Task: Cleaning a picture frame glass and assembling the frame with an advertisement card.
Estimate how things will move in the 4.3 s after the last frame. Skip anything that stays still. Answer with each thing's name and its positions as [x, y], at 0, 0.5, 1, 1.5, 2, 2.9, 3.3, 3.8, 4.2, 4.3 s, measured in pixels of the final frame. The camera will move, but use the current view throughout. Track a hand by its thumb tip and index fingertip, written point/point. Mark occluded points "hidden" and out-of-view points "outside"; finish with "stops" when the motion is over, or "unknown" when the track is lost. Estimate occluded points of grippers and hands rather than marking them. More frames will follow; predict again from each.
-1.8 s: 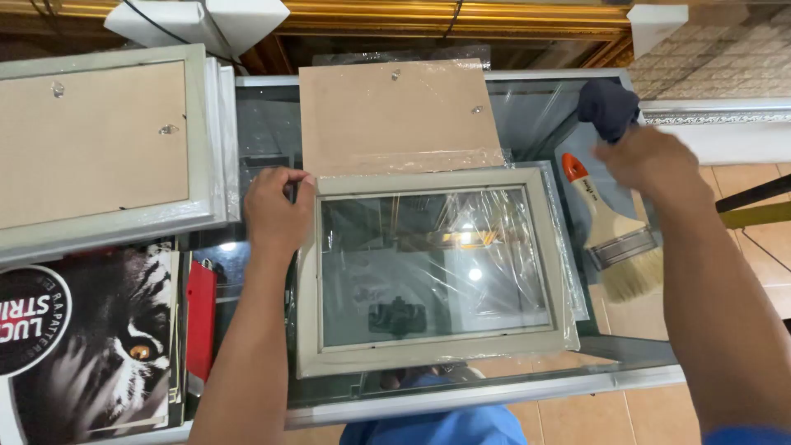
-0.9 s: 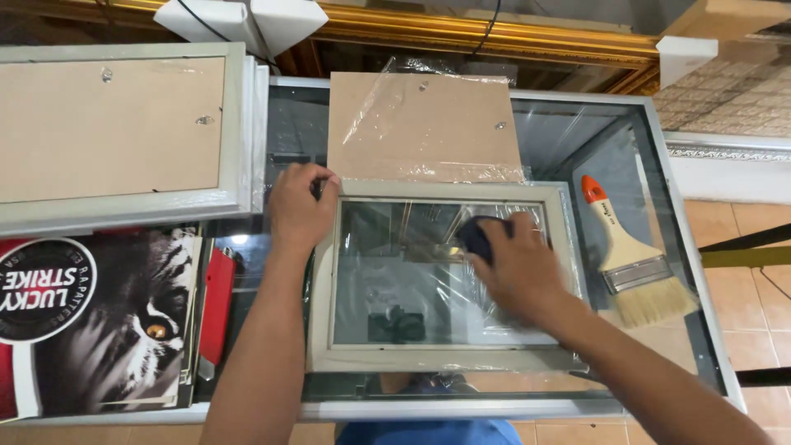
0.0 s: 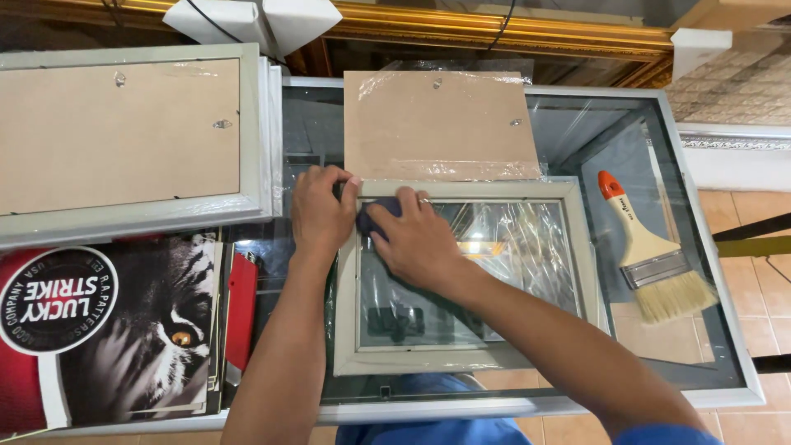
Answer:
dark navy cleaning cloth: [377, 215] [538, 227] [454, 234] [458, 228] [462, 221] [482, 250] [453, 224] [488, 228] [546, 231] [536, 229]
left hand: [357, 184]/[349, 186] [355, 180]/[350, 184] [356, 181]/[349, 183] [358, 181]/[349, 183] [357, 181]/[349, 184] [466, 255]/[453, 200] [455, 236]/[434, 211] [464, 249]/[474, 218] [353, 192]/[350, 181] [352, 192]/[349, 183]
right hand: [375, 235]/[374, 210] [528, 238]/[552, 215] [446, 251]/[454, 222] [363, 256]/[358, 231] [442, 247]/[449, 215] [483, 240]/[492, 223] [459, 251]/[467, 200] [504, 221]/[485, 212] [548, 229]/[550, 212] [539, 227]/[545, 213]

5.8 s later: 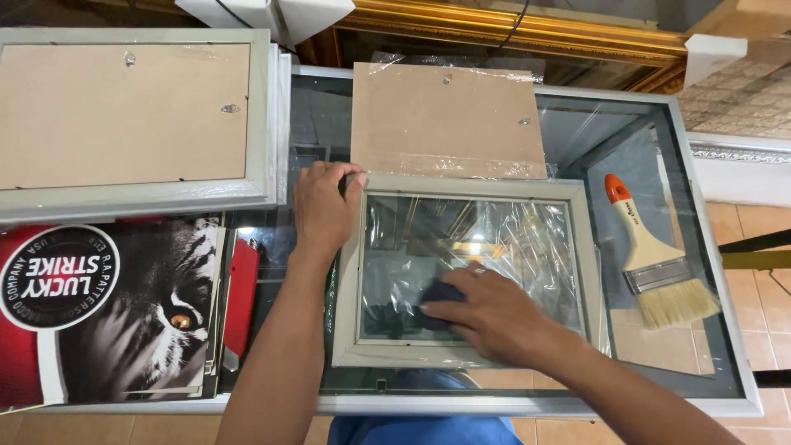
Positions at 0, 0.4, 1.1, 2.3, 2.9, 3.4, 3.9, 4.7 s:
dark navy cleaning cloth: [440, 304] [451, 301] [510, 249] [492, 211] [373, 191] [532, 282] [382, 264] [460, 218]
right hand: [457, 328]/[431, 310] [466, 321]/[441, 307] [506, 261]/[518, 239] [494, 220]/[500, 206] [376, 207]/[368, 191] [528, 290]/[526, 267] [381, 279]/[378, 255] [466, 226]/[471, 211]

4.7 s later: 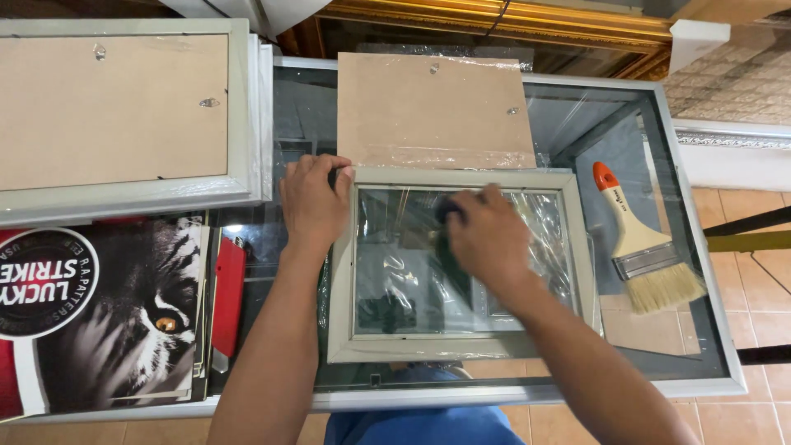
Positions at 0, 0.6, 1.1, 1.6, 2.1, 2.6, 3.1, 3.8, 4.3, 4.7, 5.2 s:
dark navy cleaning cloth: [450, 211] [364, 201] [548, 246] [411, 299] [526, 254] [459, 234] [375, 200] [372, 207] [507, 209] [446, 205] [509, 211]
right hand: [456, 219]/[460, 204] [366, 216]/[371, 202] [551, 250]/[547, 236] [416, 321]/[400, 303] [521, 259]/[531, 243] [461, 242]/[468, 228] [369, 210]/[368, 201] [371, 216]/[374, 206] [507, 212]/[508, 204] [442, 210]/[456, 204] [510, 205]/[512, 203]

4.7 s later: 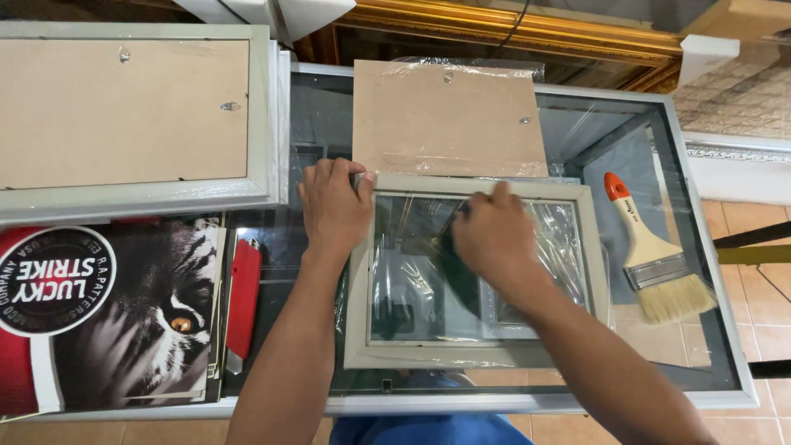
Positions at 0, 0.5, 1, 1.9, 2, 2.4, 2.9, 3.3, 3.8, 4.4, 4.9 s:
dark navy cleaning cloth: [465, 213] [527, 220] [584, 330] [561, 291] [502, 281] [430, 269] [408, 244] [535, 234] [380, 203] [422, 210] [376, 311]
right hand: [461, 217]/[475, 212] [528, 213]/[530, 211] [584, 335]/[576, 330] [564, 297]/[558, 292] [506, 290]/[497, 282] [439, 283]/[433, 277] [414, 260]/[411, 252] [528, 229]/[537, 218] [384, 208]/[390, 196] [424, 219]/[433, 207] [395, 333]/[384, 318]

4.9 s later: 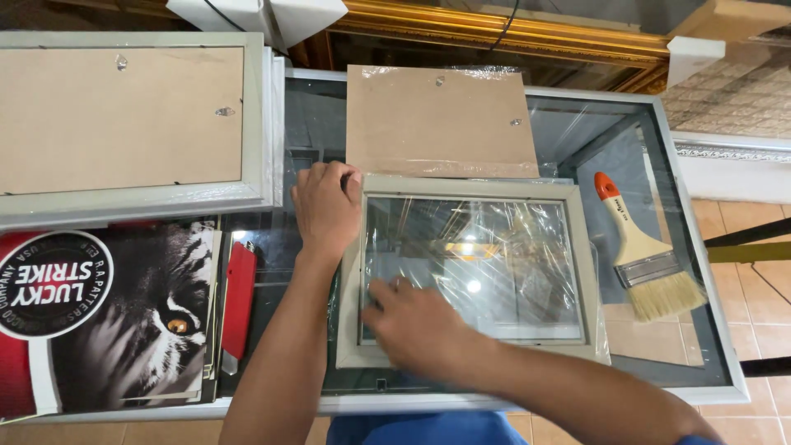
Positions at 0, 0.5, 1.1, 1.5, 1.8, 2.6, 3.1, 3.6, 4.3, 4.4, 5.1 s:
dark navy cleaning cloth: [373, 309] [369, 198] [559, 249] [515, 325] [367, 315] [382, 240] [469, 223] [537, 230] [374, 243] [382, 297] [364, 227]
right hand: [393, 331]/[381, 316] [383, 203]/[381, 193] [551, 247]/[546, 237] [508, 332]/[511, 327] [360, 320]/[361, 312] [376, 245]/[384, 233] [467, 218]/[478, 215] [536, 219]/[547, 215] [369, 252]/[375, 237] [381, 310]/[379, 293] [366, 235]/[371, 220]

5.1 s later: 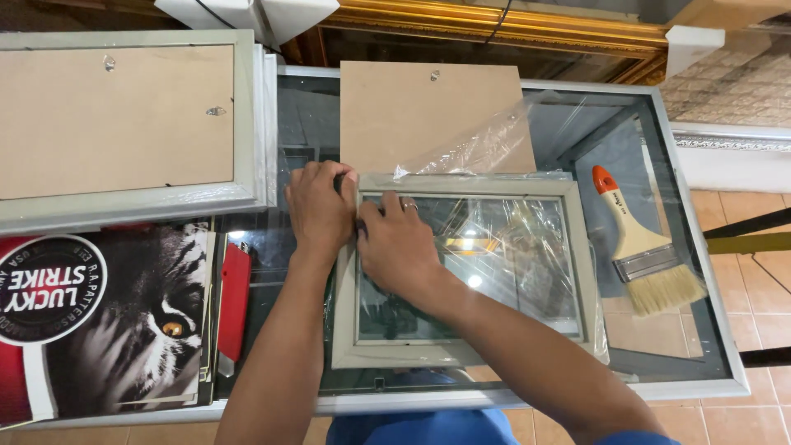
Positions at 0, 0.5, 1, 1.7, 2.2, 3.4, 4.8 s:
dark navy cleaning cloth: [362, 226] [538, 215] [402, 211] [361, 214] [541, 217] [384, 240] [406, 223]
right hand: [364, 235]/[369, 219] [530, 216]/[540, 203] [399, 214]/[404, 204] [361, 224]/[366, 208] [536, 215]/[545, 206] [378, 243]/[382, 229] [401, 226]/[404, 214]

